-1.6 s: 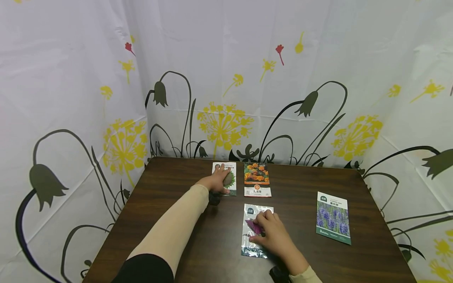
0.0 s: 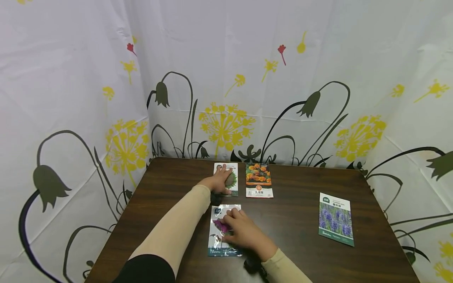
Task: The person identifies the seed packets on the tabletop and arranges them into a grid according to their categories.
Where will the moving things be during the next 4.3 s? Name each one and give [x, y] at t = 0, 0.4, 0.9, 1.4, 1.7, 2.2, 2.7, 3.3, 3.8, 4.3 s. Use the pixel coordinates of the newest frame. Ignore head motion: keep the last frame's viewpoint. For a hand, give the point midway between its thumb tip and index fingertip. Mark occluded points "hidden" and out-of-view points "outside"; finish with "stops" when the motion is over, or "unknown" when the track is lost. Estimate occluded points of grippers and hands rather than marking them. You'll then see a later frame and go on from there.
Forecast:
right hand: [214, 230] [209, 233] [210, 232] [211, 231] [215, 226] [234, 221] [258, 218] [292, 213] [311, 213] [316, 217]

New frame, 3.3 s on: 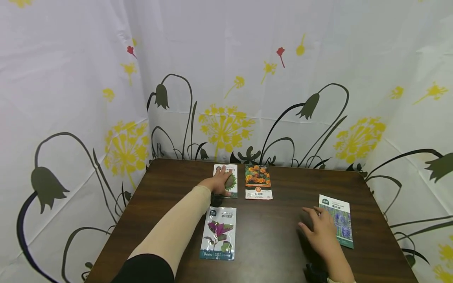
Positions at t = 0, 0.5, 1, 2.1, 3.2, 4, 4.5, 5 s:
lavender seed packet: [335, 221] [335, 221] [335, 221] [325, 222] [318, 223] [312, 226] [305, 230] [299, 231]
right hand: [291, 215] [311, 215] [316, 219] [303, 227] [296, 231] [293, 230] [287, 234] [281, 235]

